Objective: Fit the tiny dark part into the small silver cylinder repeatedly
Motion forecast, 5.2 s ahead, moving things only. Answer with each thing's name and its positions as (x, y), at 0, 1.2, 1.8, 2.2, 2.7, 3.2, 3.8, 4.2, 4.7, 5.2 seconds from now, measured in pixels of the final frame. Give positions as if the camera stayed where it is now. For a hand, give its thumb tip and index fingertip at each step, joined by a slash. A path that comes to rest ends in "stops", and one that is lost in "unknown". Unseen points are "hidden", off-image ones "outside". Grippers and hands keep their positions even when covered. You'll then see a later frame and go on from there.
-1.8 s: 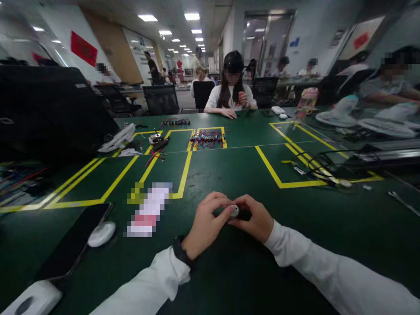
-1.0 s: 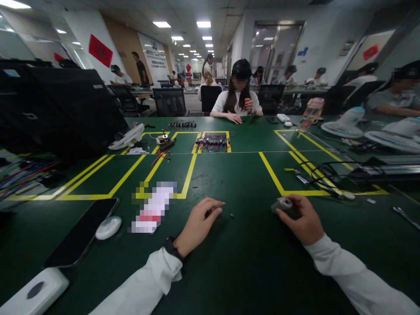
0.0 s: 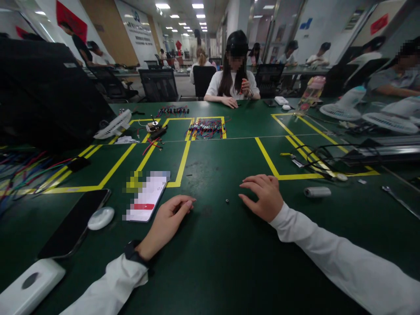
small silver cylinder: (318, 192) (318, 192) (318, 192) (318, 192) (318, 192) (284, 198) (239, 207) (235, 210) stops
left hand: (191, 202)/(194, 200) (190, 201)/(195, 199) (190, 201)/(196, 200) (191, 201)/(196, 200) (191, 201)/(196, 200) (191, 202)/(196, 200) (190, 201)/(196, 200) (220, 214)/(224, 198) (233, 202)/(236, 203) (222, 213)/(226, 211)
right hand: (243, 193)/(242, 184) (266, 192)/(265, 178) (352, 176)/(360, 175) (361, 184)/(367, 183) (358, 187)/(365, 185) unknown

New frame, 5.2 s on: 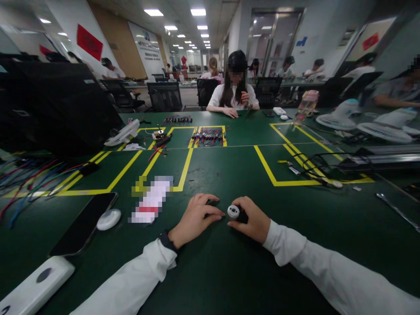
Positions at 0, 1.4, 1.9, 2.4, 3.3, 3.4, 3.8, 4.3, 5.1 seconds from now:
small silver cylinder: (233, 212) (348, 203) (348, 203) (348, 203) (348, 203) (348, 203) (348, 203) (325, 193) (232, 214)
left hand: (222, 218)/(225, 216) (176, 217)/(181, 214) (176, 218)/(182, 215) (177, 217)/(182, 214) (177, 216)/(182, 214) (177, 216)/(182, 214) (177, 217)/(182, 214) (179, 217)/(184, 214) (224, 218)/(226, 207)
right hand: (231, 225)/(233, 209) (222, 221)/(218, 212) (345, 192)/(350, 183) (370, 199)/(378, 197) (365, 204)/(375, 196) (367, 203)/(376, 196) unknown

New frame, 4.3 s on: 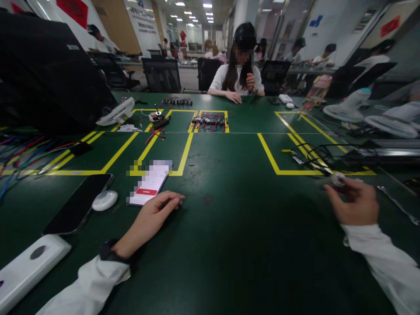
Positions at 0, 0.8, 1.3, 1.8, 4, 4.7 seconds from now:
small silver cylinder: (333, 181) (236, 198) (240, 196) (264, 181) (366, 196) (366, 196)
left hand: (180, 200)/(185, 197) (227, 202)/(229, 192) (225, 188)/(229, 185) (219, 193)/(226, 184) (173, 195)/(177, 195) (173, 199)/(177, 197)
right hand: (324, 190)/(341, 179) (236, 211)/(235, 187) (240, 207)/(238, 192) (262, 189)/(266, 177) unknown

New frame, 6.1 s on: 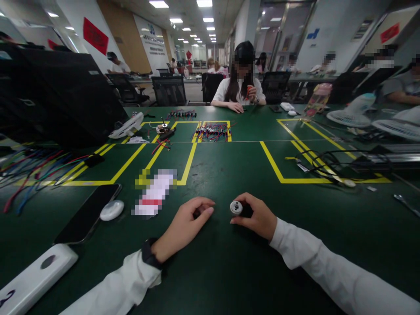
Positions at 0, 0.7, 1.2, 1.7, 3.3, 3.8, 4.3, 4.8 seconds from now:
small silver cylinder: (236, 207) (239, 208) (251, 203) (379, 206) (366, 203) (366, 203) (375, 204) (269, 203)
left hand: (212, 210)/(215, 206) (225, 199)/(228, 198) (223, 206)/(228, 201) (174, 207)/(178, 207) (176, 209)/(181, 209) stops
right hand: (232, 222)/(234, 204) (237, 221)/(237, 205) (250, 211)/(252, 195) (358, 205)/(378, 200) unknown

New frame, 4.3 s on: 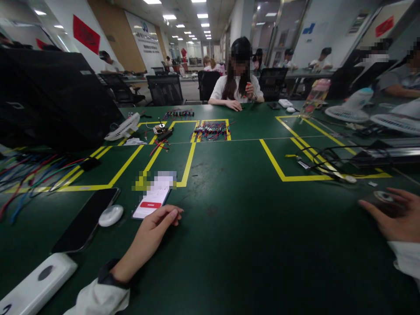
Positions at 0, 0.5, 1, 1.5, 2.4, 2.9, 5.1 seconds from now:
small silver cylinder: (383, 201) (278, 206) (245, 218) (248, 216) (246, 216) (336, 190) (389, 206)
left hand: (177, 212)/(182, 212) (179, 212)/(183, 211) (215, 219)/(220, 205) (245, 218)/(250, 208) (232, 223)/(235, 221) (200, 219)/(204, 215) (193, 224)/(196, 222)
right hand: (358, 203)/(385, 193) (278, 214)/(281, 203) (242, 231)/(241, 208) (242, 229)/(241, 213) (242, 230)/(240, 211) (322, 194)/(335, 186) unknown

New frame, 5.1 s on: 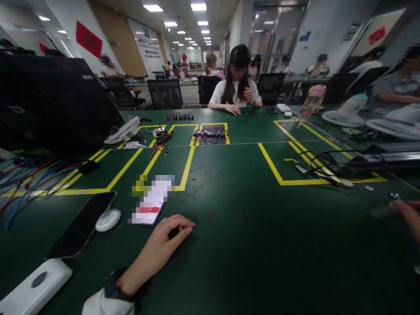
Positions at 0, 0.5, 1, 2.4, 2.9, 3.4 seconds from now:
small silver cylinder: (384, 211) (384, 211) hidden (239, 222) (339, 198) hidden
left hand: (191, 229)/(194, 227) (191, 228)/(195, 228) (192, 229)/(196, 228) (229, 227)/(235, 227) (187, 217)/(191, 214) (196, 222)/(201, 218)

